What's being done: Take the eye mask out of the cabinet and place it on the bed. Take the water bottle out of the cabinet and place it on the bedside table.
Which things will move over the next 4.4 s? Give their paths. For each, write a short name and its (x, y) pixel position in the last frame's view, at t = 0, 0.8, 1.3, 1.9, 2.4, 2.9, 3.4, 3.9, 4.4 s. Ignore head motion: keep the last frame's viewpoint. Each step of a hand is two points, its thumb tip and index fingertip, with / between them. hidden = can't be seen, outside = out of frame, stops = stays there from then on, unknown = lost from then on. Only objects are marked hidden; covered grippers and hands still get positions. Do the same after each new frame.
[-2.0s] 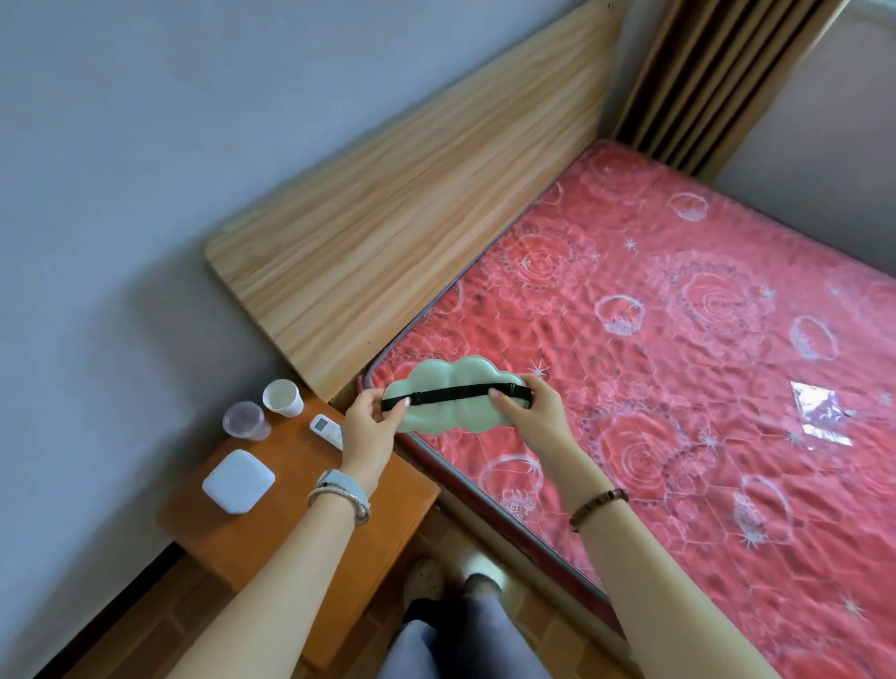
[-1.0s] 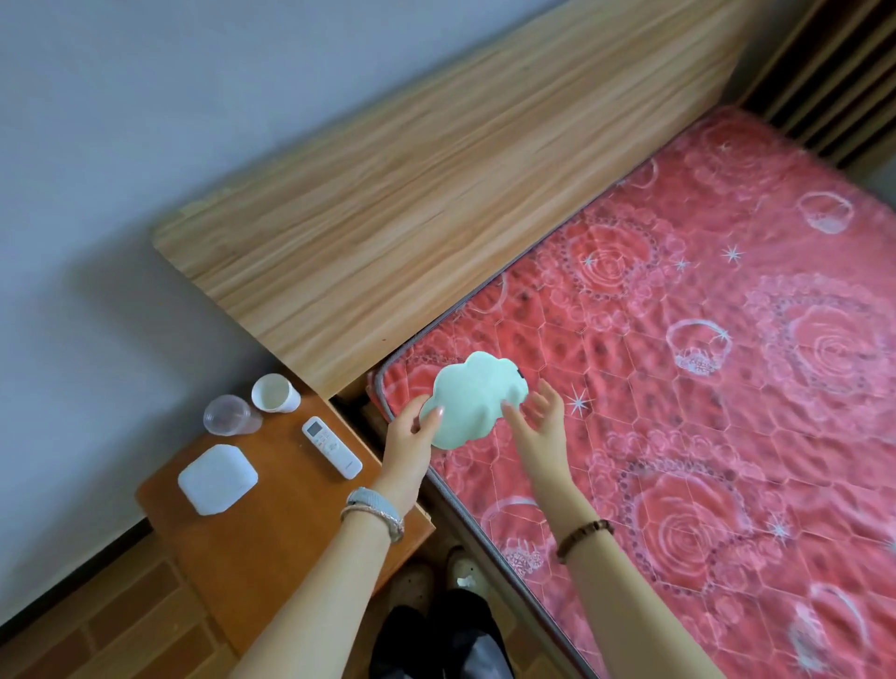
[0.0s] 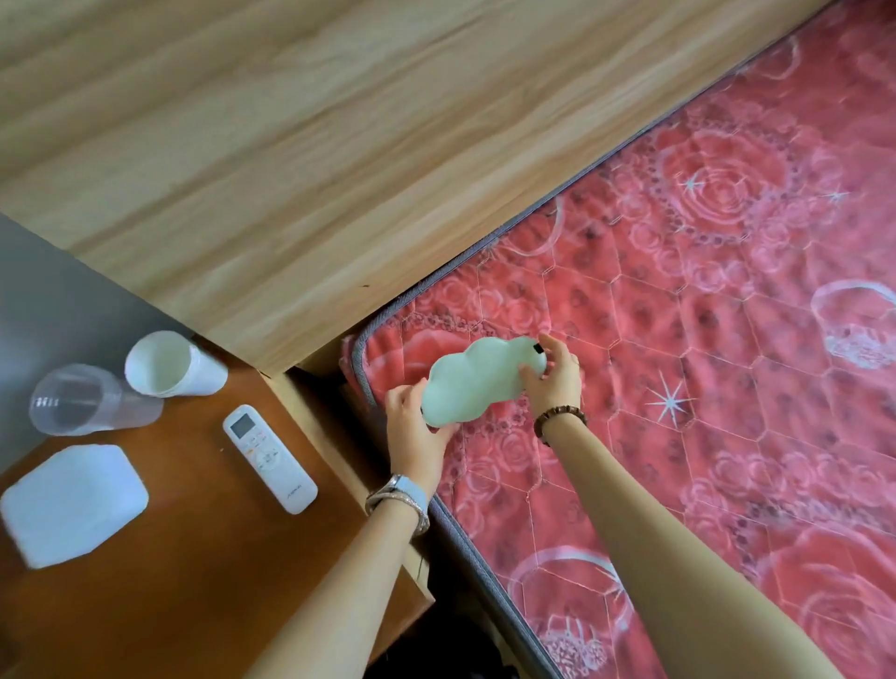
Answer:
mint green cloud-shaped eye mask: (482, 378) (487, 338) (481, 345) (481, 345) (481, 345) (481, 345) hidden hidden hidden
left hand: (455, 425)/(433, 385) (455, 375)/(440, 336) (421, 403)/(421, 377) outside unknown
right hand: (528, 371)/(539, 337) (532, 343)/(545, 318) (619, 388)/(600, 363) outside unknown

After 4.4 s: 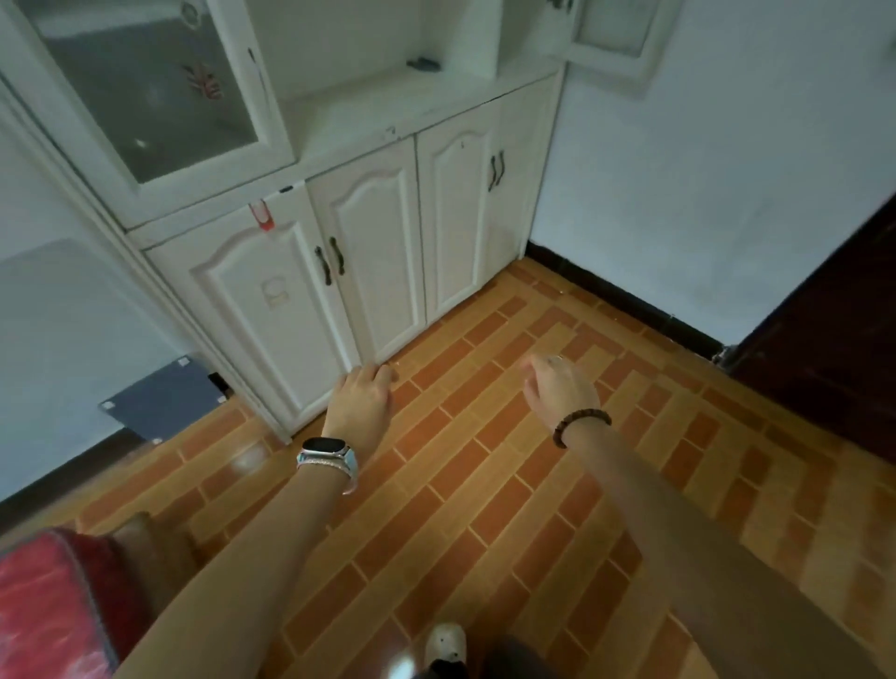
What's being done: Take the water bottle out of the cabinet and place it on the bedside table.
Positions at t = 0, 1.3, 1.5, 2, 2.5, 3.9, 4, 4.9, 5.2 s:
left hand: (382, 393)/(390, 381) (575, 198)/(581, 193) (579, 184)/(585, 180) (574, 119)/(581, 114) (572, 116)/(574, 111) outside outside outside outside
right hand: (530, 377)/(523, 363) (682, 201)/(677, 197) (679, 181)/(674, 179) (671, 108)/(668, 104) (651, 99)/(647, 96) outside outside outside outside

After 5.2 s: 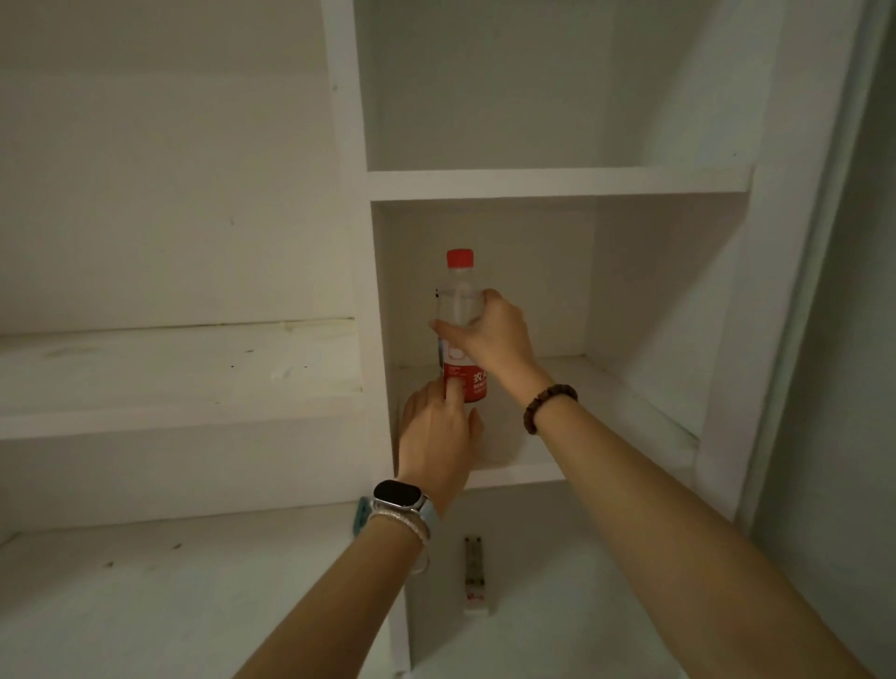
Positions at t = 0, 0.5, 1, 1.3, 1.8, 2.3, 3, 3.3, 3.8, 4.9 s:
water bottle with red cap: (462, 336) (489, 353) (441, 435) (357, 596) outside hidden hidden hidden hidden hidden
left hand: (470, 412)/(461, 395) (491, 446)/(463, 400) (459, 571)/(421, 487) outside/(345, 649) outside unknown
right hand: (427, 322)/(464, 309) (453, 333)/(495, 313) (383, 418)/(452, 373) (279, 602)/(365, 514) unknown

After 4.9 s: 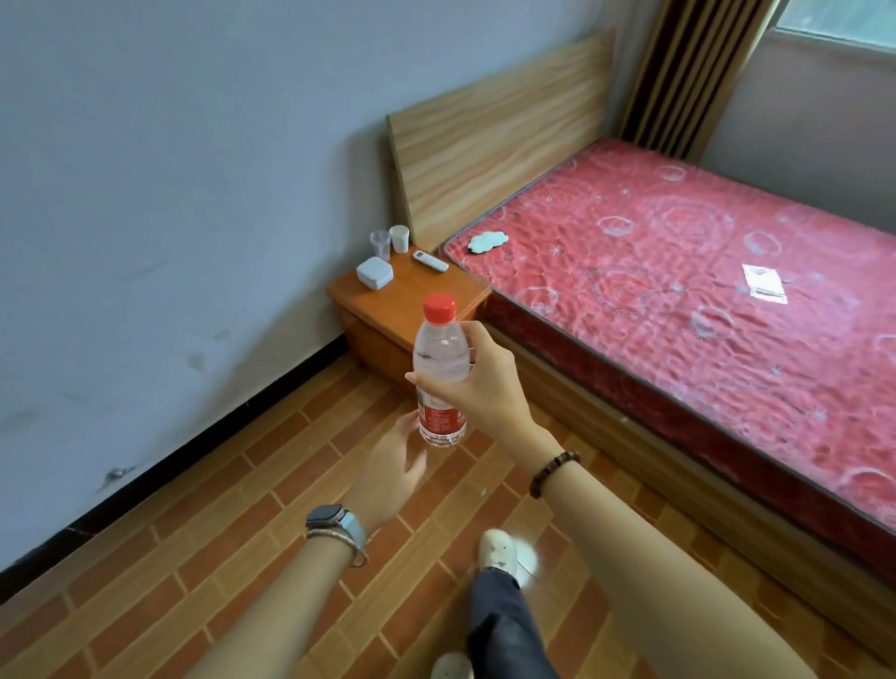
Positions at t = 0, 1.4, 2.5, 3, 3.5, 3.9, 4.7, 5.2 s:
water bottle with red cap: (441, 372) (390, 193) (345, 244) (347, 263) stops
left hand: (429, 448)/(428, 406) (391, 240)/(383, 221) (351, 262)/(340, 253) (354, 279)/(341, 272) (355, 282)/(342, 275) (351, 265)/(343, 266) (349, 214)/(349, 214) (370, 208)/(370, 202)
right hand: (412, 372)/(446, 330) (373, 174)/(385, 156) (336, 236)/(339, 222) (337, 257)/(340, 245) (339, 263)/(340, 250) (349, 259)/(350, 243) (403, 187)/(401, 189) (431, 191)/(431, 192)

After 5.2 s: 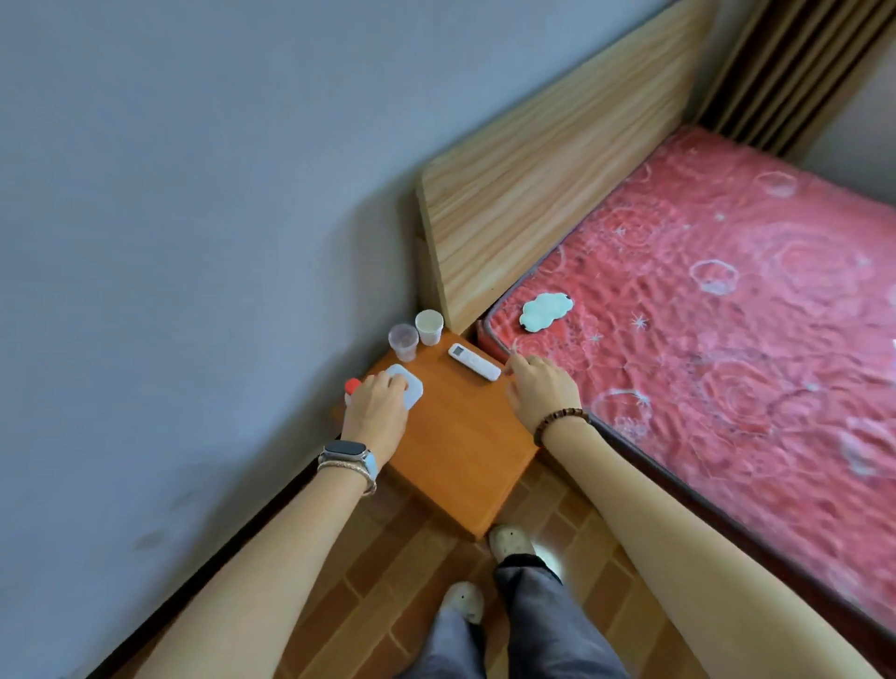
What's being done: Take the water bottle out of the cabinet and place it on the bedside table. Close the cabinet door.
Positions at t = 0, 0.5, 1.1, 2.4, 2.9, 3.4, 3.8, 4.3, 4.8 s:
left hand: (403, 403)/(402, 386) (549, 434)/(563, 424) outside unknown
right hand: (514, 375)/(510, 366) (704, 500)/(699, 481) outside unknown

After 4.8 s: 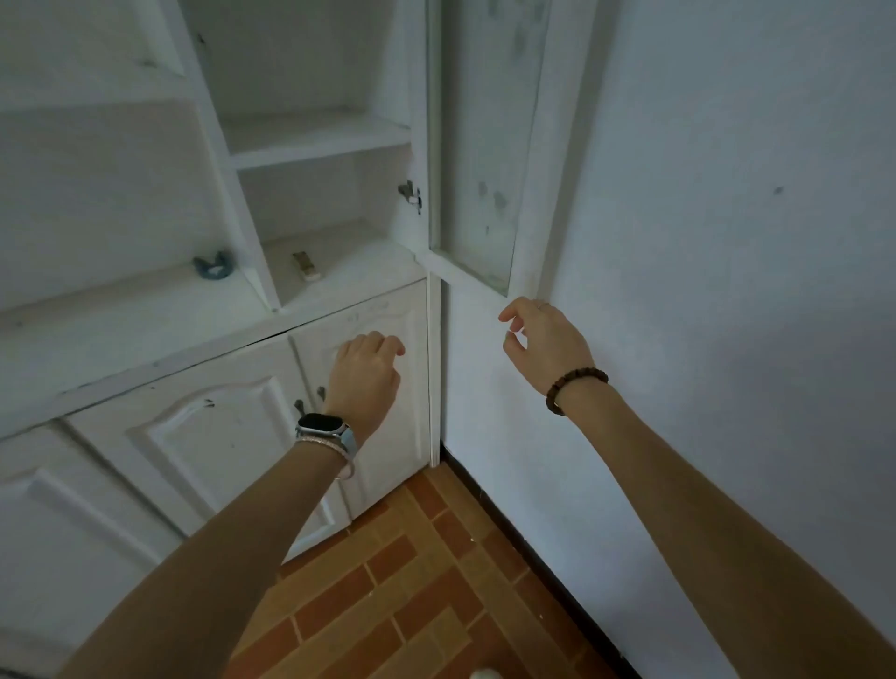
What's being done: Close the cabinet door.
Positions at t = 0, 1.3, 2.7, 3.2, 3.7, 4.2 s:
white glass-paneled cabinet door: (493, 140) outside outside outside outside outside
left hand: (381, 367)/(396, 354) (572, 120)/(576, 112) (291, 138)/(310, 101) (233, 139)/(237, 87) (215, 141)/(213, 82) (205, 138)/(210, 83)
right hand: (512, 330)/(505, 318) outside outside outside outside outside

